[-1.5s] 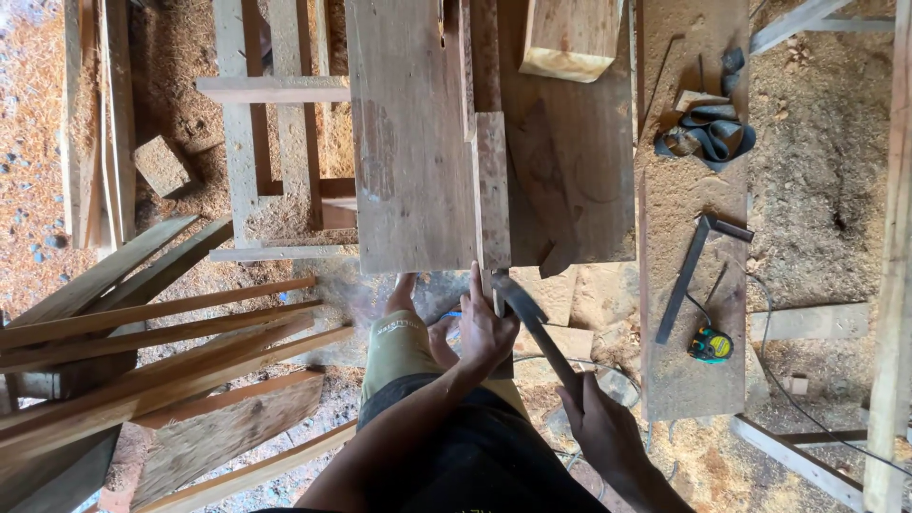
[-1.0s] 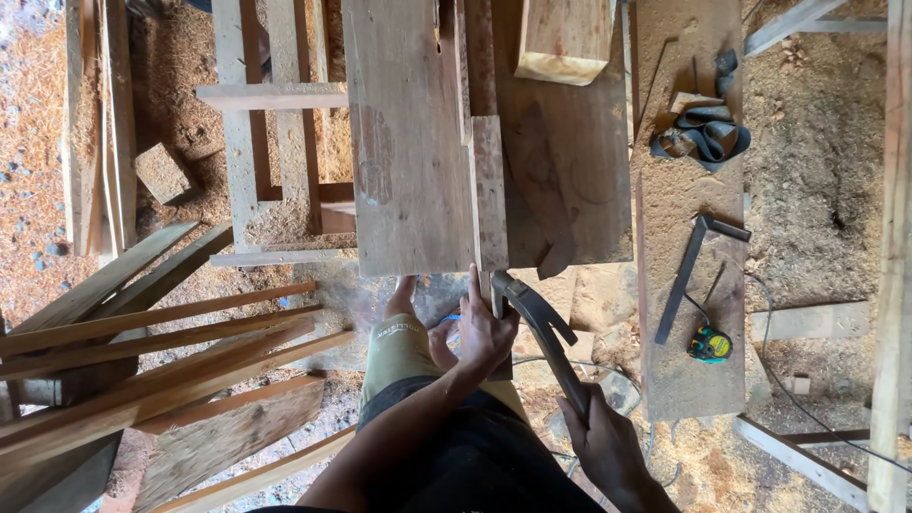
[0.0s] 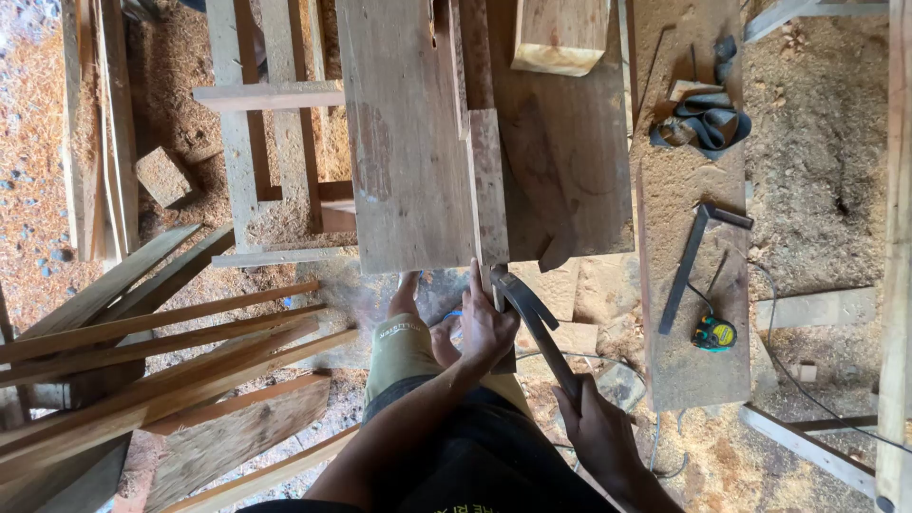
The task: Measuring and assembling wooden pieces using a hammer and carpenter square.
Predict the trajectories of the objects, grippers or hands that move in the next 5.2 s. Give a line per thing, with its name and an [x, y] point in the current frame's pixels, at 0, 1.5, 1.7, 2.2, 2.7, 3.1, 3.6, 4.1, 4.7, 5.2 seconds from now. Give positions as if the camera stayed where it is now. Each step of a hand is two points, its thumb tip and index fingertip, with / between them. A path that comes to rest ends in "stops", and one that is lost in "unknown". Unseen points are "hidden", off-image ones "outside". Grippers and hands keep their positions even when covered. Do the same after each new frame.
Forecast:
claw hammer with dark handle: [546, 342] [606, 211] [603, 226] stops
metal carpenter square: [690, 254] [690, 254] [687, 251] [723, 179] [321, 51] [310, 25] [318, 25] stops
left hand: [524, 300]/[465, 261] [519, 299]/[472, 255] [517, 304]/[466, 255] [507, 231]/[527, 203] [406, 70]/[428, 64] [353, 24]/[378, 14] [366, 30]/[389, 21] [362, 33]/[386, 34] [361, 38]/[391, 15] [370, 36]/[393, 14]
right hand: [558, 389]/[573, 390] [620, 261]/[637, 255] [665, 279]/[682, 284] [696, 252]/[712, 251] [530, 146]/[563, 107] [543, 225]/[552, 214] [540, 226]/[552, 213] [537, 226]/[549, 213] stops

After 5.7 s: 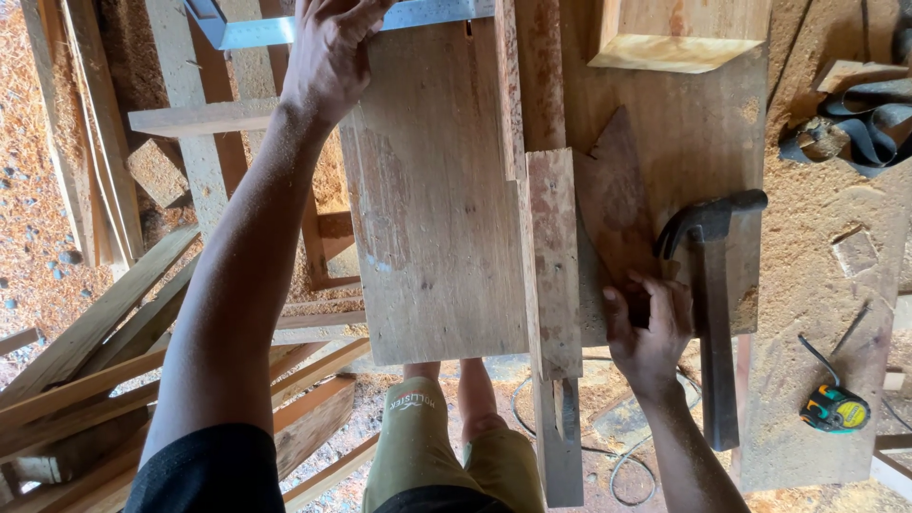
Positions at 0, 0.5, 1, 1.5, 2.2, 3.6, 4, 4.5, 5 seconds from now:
claw hammer with dark handle: [712, 302] [712, 302] [712, 302] [712, 302] [712, 302] [731, 303] [736, 288] [642, 493] [648, 495]
metal carpenter square: [289, 29] [295, 30] [297, 33] [446, 79] [821, 275] [911, 372] stops
left hand: [358, 24]/outside [366, 29]/outside [371, 32]/outside [532, 166]/[552, 132] [746, 333]/[822, 360] [602, 314]/[531, 254] [610, 275]/[527, 236] [591, 270]/[528, 215] [588, 268]/[526, 214]
right hand: [611, 288]/[632, 276] [613, 288]/[635, 275] [614, 289]/[636, 276] [686, 310]/[790, 299] [764, 382]/[760, 389] [704, 355]/[766, 338] [704, 352]/[788, 332] outside outside

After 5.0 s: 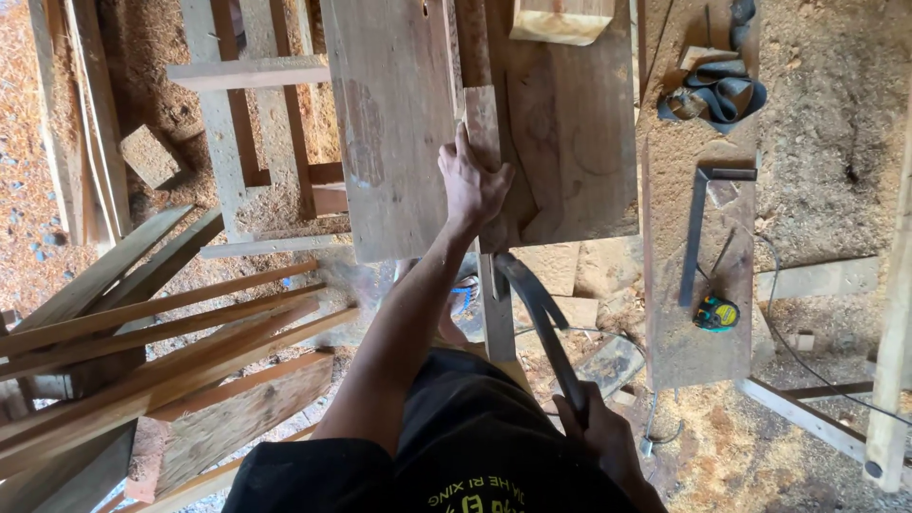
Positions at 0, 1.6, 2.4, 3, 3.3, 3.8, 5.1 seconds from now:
claw hammer with dark handle: [550, 339] [599, 233] stops
thick wooden block: [563, 19] [563, 19] outside [546, 230] [453, 320] [409, 220] [398, 144]
left hand: [506, 170]/[457, 125] outside outside [321, 305]/[325, 245] [265, 265]/[294, 211] [415, 112]/[414, 104] [412, 143]/[360, 104]
right hand: [559, 400]/[570, 396] [605, 250]/[641, 229] [602, 37]/outside [611, 344]/[601, 335] [618, 451]/[573, 345] [426, 325]/[424, 304] [426, 303]/[420, 290]

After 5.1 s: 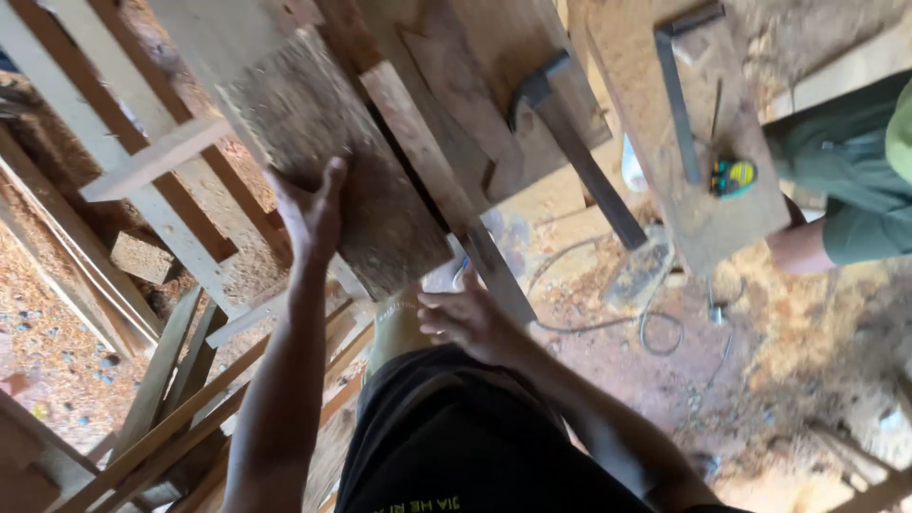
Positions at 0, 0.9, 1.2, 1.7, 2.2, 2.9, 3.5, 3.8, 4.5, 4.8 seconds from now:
thick wooden block: [335, 164] [352, 165] [334, 156] [401, 162] [383, 147] [367, 130] [383, 164] [376, 159] [356, 119] [367, 125]
left hand: [343, 163]/[274, 148] [411, 129]/[379, 88] [395, 112]/[373, 84] [488, 113]/[466, 92] [453, 107]/[437, 106] [423, 112]/[411, 99] [405, 144]/[364, 128] [405, 146]/[366, 127] [412, 100]/[399, 82] [424, 105]/[408, 90]
right hand: [437, 309]/[427, 296] [565, 190]/[554, 188] [541, 181]/[543, 181] [511, 144]/[510, 137] [543, 156]/[534, 153] [540, 137]/[538, 135] [616, 229]/[616, 221] [569, 210]/[560, 207] [541, 117]/[544, 130] [537, 119]/[537, 131]

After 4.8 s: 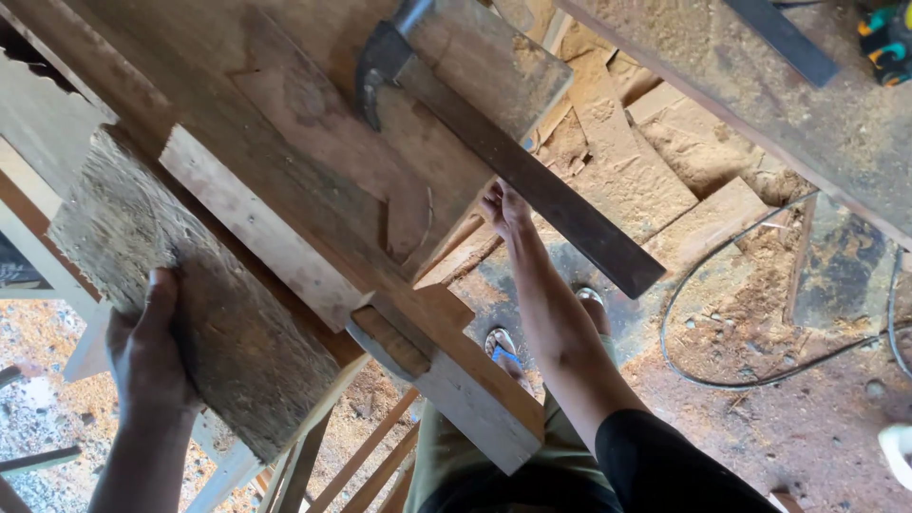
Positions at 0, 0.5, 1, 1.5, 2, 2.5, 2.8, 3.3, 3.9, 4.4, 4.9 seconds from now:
thick wooden block: [192, 292] [202, 302] [249, 320] [238, 309] [234, 302] [230, 306] [236, 310] [227, 319] [239, 323] [252, 316] [217, 306]
left hand: [156, 277]/[158, 261] [166, 286]/[165, 272] [224, 306]/[199, 296] [217, 300]/[201, 280] [199, 288]/[199, 274] [200, 293]/[197, 276] [203, 297]/[202, 281] [195, 301]/[187, 285] [207, 312]/[194, 297] [228, 311]/[197, 305] [181, 297]/[149, 293]
right hand: [496, 168]/[500, 181] [502, 177]/[500, 181] [591, 238]/[585, 236] [568, 198]/[565, 196] [525, 182]/[531, 183] [521, 179]/[518, 180] [513, 189]/[509, 190] [527, 195]/[528, 190] [566, 230]/[570, 244] [406, 462]/[381, 393] [349, 391]/[319, 317]

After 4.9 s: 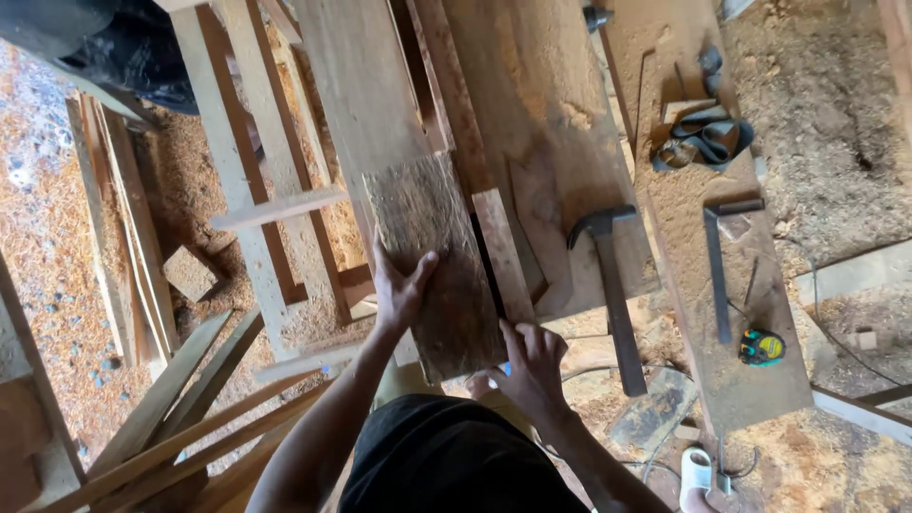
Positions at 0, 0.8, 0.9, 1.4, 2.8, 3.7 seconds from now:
thick wooden block: [435, 268] [430, 245] [430, 243] [427, 239] [425, 228] [427, 226]
left hand: [434, 256]/[379, 221] [431, 233]/[373, 206] [430, 231]/[374, 206] [428, 227]/[370, 202] [426, 217]/[371, 193] [427, 215]/[372, 192]
right hand: [487, 370]/[505, 320] [472, 353]/[504, 302] [472, 353]/[504, 302] [471, 348]/[503, 298] [474, 340]/[497, 287] [477, 337]/[498, 285]

